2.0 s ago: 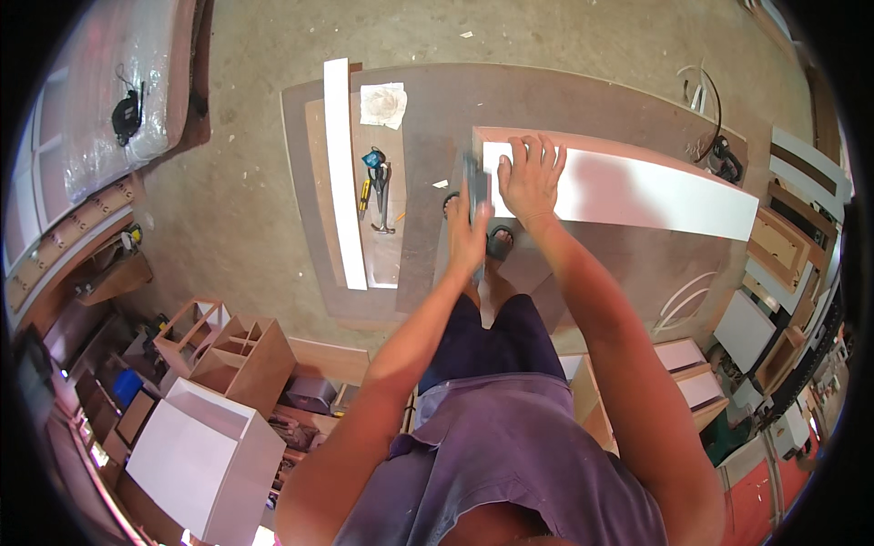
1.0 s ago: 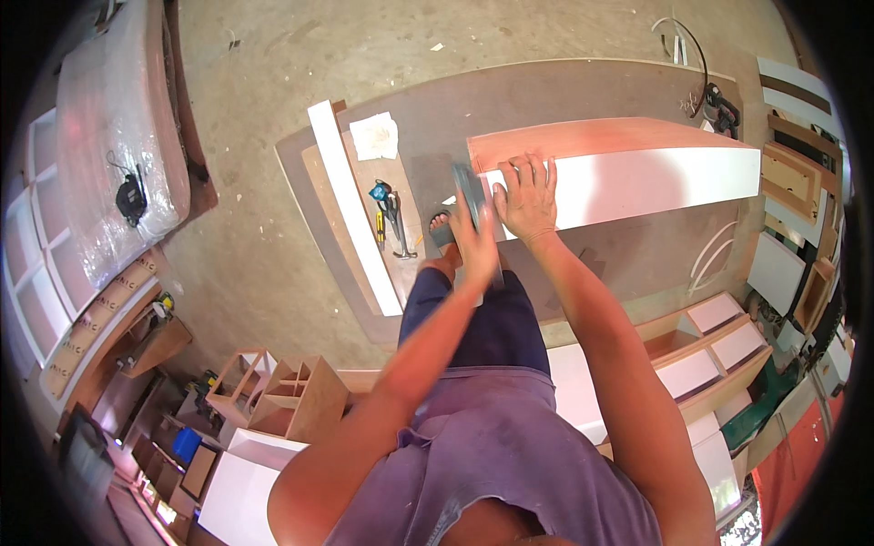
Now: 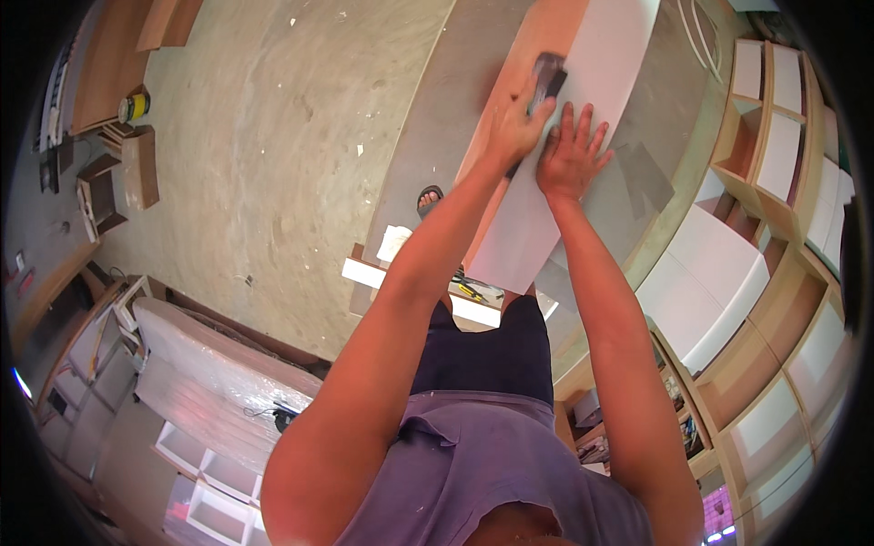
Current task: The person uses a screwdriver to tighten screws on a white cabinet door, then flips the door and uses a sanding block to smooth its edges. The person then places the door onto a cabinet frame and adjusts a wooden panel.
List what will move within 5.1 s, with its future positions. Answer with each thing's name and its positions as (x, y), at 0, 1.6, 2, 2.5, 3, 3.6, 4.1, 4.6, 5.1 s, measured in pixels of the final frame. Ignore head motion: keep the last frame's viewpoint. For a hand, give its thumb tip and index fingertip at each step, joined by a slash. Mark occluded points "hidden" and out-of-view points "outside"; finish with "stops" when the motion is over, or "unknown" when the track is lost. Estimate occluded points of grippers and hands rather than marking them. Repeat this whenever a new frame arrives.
dark sanding block: (541, 93) (515, 193) (549, 78) (571, 24) outside outside outside outside (558, 82)
left hand: (545, 129)/(528, 95) (539, 172)/(534, 128) (557, 101)/(540, 71) (580, 44)/(571, 22) (599, 4)/outside outside outside outside (578, 76)/(561, 54)
right hand: (555, 132)/(570, 107) (554, 144)/(571, 119) (550, 137)/(566, 111) (540, 142)/(559, 113) (591, 58)/(608, 48) (625, 14)/(642, 9) (624, 15)/(641, 11) (627, 15)/(645, 11) (631, 14)/(646, 11)

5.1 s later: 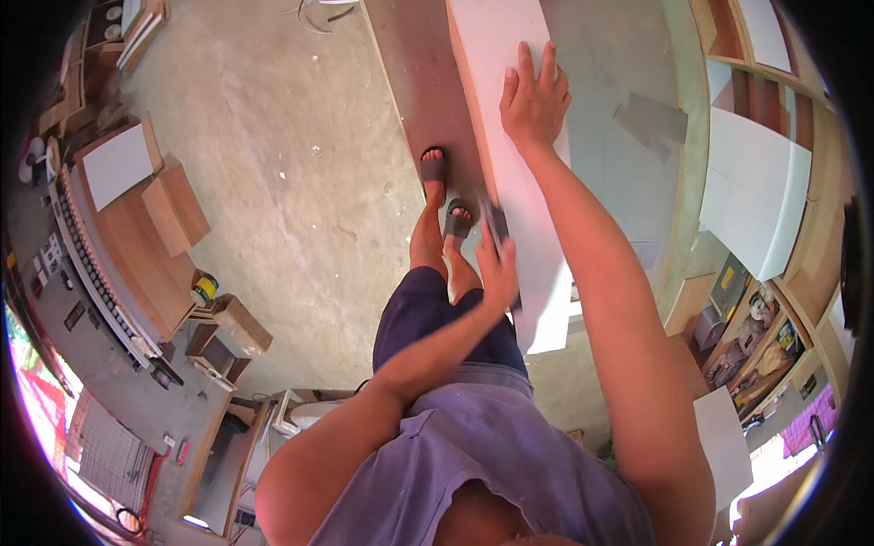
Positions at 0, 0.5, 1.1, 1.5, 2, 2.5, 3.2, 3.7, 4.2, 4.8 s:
dark sanding block: (497, 239) (479, 183) (407, 58) (443, 41) (406, 46) (415, 38) (164, 121) (182, 129) (334, 54) outside
left hand: (509, 220)/(486, 191) (494, 152)/(466, 122) (415, 8)/outside outside outside outside (185, 106)/(185, 102) (191, 113)/(192, 111) (327, 63)/(334, 32) (368, 141)/(403, 129)
right hand: (514, 72)/(526, 46) (510, 78)/(524, 48) (510, 21)/(542, 17) (503, 10)/(529, 10) (503, 12)/(530, 11) (504, 9)/(530, 7) outside (504, 360)/(509, 370) (531, 176)/(565, 201) (418, 181)/(401, 127)

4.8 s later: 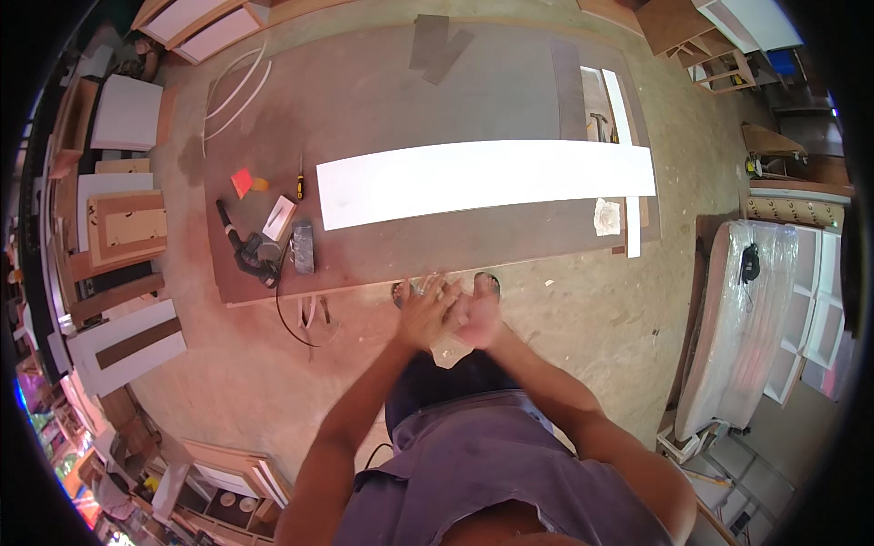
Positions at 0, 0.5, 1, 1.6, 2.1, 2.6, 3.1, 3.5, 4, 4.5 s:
white and plywood shelf cabinet: (489, 175) (521, 173) (503, 253) (489, 262) (485, 279) (492, 277) (496, 197) (471, 164) (463, 147) (476, 161)
left hand: (448, 305)/(444, 276) (346, 161)/(300, 172) (344, 317)/(337, 323) (341, 286)/(346, 308) (364, 252)/(347, 246) (356, 267)/(342, 261) (318, 244)/(305, 241) (308, 209)/(301, 207) (326, 196)/(316, 193) (403, 241)/(393, 238)
right hand: (489, 270)/(442, 277) (651, 159)/(652, 171) (650, 274)/(634, 279) (631, 261)/(619, 282) (579, 227)/(589, 223) (591, 234)/(599, 230) (627, 196)/(628, 198) (600, 182)/(603, 178) (587, 164)/(592, 160) (518, 229)/(518, 219)

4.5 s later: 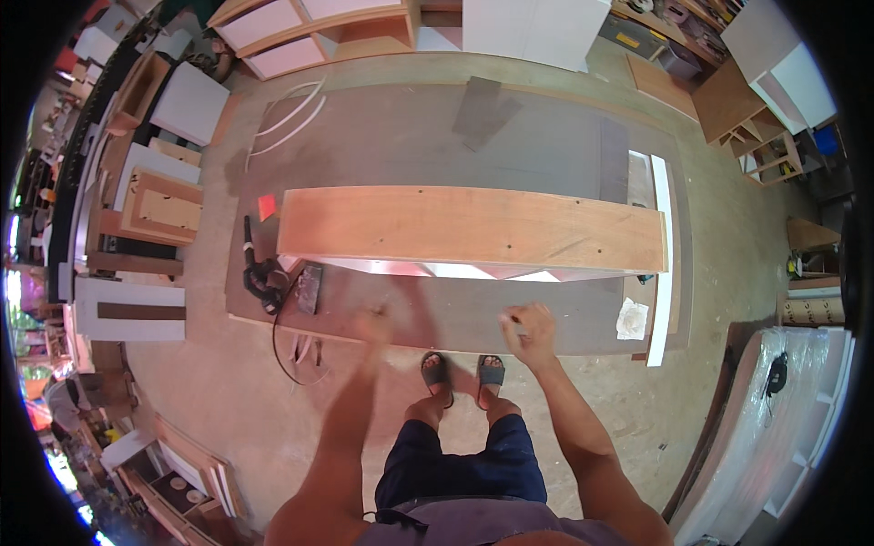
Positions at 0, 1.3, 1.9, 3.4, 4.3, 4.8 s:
white and plywood shelf cabinet: (471, 235) (613, 257) (652, 253) (617, 246) stops
long gray laminate strip: (613, 171) (613, 171) (613, 171) (647, 221) (654, 223) (657, 235)
left hand: (391, 305)/(383, 299) (633, 286)/(632, 262) (664, 240)/(652, 206) (665, 259)/(654, 212) stops
right hand: (504, 320)/(506, 309) (615, 417)/(605, 425) (604, 329)/(602, 333) (603, 241)/(609, 240) (612, 243)/(614, 242) (610, 294)/(612, 293)

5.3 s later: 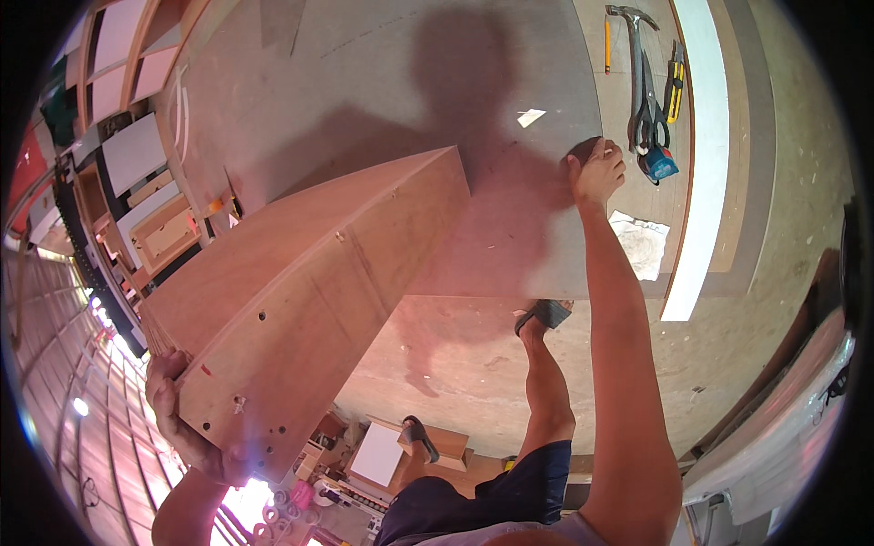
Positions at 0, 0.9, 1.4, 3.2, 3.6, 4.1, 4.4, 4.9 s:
white and plywood shelf cabinet: (300, 300) (296, 297) (261, 277) (207, 364) stops
long gray laminate strip: (549, 116) (538, 122) outside outside outside outside outside (154, 433)
left hand: (235, 450)/(157, 377) (237, 447)/(155, 365) (231, 378)/(160, 319) (286, 536)/(287, 533) outside outside (249, 537)/(246, 528) (150, 370)/(143, 360)
right hand: (572, 157)/(606, 140) (558, 158)/(578, 147) (593, 311)/(591, 251) outside outside (406, 464)/(431, 435) (400, 538)/(370, 518) (251, 468)/(256, 451)

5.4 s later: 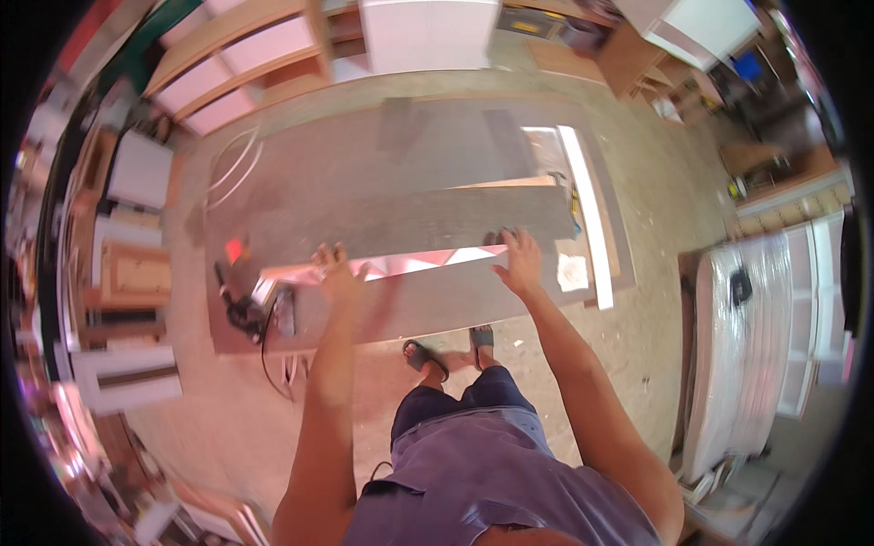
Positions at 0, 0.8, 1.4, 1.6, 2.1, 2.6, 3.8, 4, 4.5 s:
long gray laminate strip: (430, 221) (431, 220) (382, 233) (387, 232) (358, 234) (382, 230) (424, 224) (419, 225) (415, 223)
left hand: (364, 265)/(336, 244) (352, 271)/(338, 250) (452, 242)/(438, 215) (285, 277)/(274, 264) (282, 242)/(264, 229) (260, 244)/(241, 243) (354, 224)/(334, 206) stops
right hand: (495, 266)/(504, 230) (516, 242)/(499, 184) (453, 203)/(464, 183) (460, 204)/(472, 182) (458, 205)/(473, 182) (452, 204)/(466, 181) (453, 244)/(453, 230) stops

